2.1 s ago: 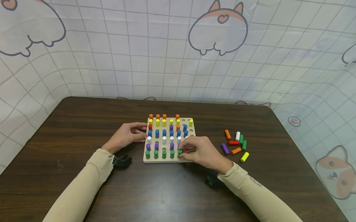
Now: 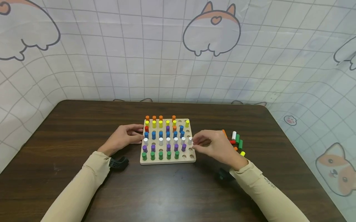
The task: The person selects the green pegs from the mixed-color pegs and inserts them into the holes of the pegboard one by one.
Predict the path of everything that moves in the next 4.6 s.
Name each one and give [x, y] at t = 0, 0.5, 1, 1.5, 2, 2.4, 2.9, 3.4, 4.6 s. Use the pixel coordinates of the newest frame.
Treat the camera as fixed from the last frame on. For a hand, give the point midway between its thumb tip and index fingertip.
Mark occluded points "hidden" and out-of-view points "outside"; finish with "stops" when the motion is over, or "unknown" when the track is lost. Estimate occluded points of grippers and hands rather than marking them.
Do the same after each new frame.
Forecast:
right hand: [192, 144] [209, 134] [220, 127] [230, 124] [234, 126] [235, 129] [234, 133] stops

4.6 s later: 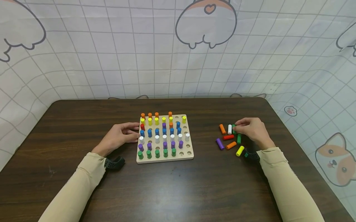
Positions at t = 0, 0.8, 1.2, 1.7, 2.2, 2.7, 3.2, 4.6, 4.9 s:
green peg: [234, 129] [234, 129] [235, 126] [237, 123] [234, 122] [222, 122] [211, 125] [190, 133] [188, 135]
right hand: [231, 126] [232, 125] [232, 123] [233, 120] [230, 118] [220, 119] [210, 122] [190, 130] [187, 131]

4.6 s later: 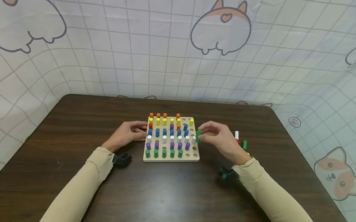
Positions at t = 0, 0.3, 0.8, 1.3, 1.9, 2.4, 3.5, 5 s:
green peg: [199, 136] [196, 138] [193, 141] [192, 145] [190, 150] [189, 152] stops
right hand: [198, 133] [195, 134] [193, 138] [191, 142] [190, 147] [189, 149] [188, 151] [214, 145]

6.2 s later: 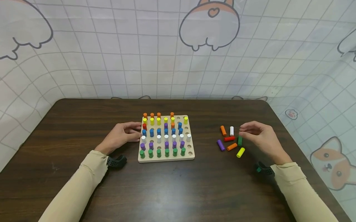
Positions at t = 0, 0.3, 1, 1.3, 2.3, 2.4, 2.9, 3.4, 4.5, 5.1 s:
green peg: [240, 141] [240, 141] [239, 140] [240, 140] [242, 139] [242, 139] [242, 138] [241, 135] [225, 133] [210, 134]
right hand: [236, 131] [239, 131] [236, 135] [237, 135] [239, 138] [238, 138] [238, 138] [237, 136] [223, 133] [208, 134]

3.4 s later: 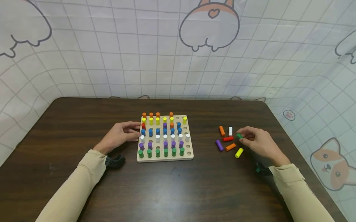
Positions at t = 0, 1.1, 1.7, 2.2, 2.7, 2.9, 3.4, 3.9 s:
green peg: [239, 136] [224, 133] [209, 134] [199, 138] [193, 142] [192, 144] [189, 149] hidden
right hand: [236, 136] [221, 134] [207, 134] [198, 137] [192, 142] [191, 143] [189, 147] unknown

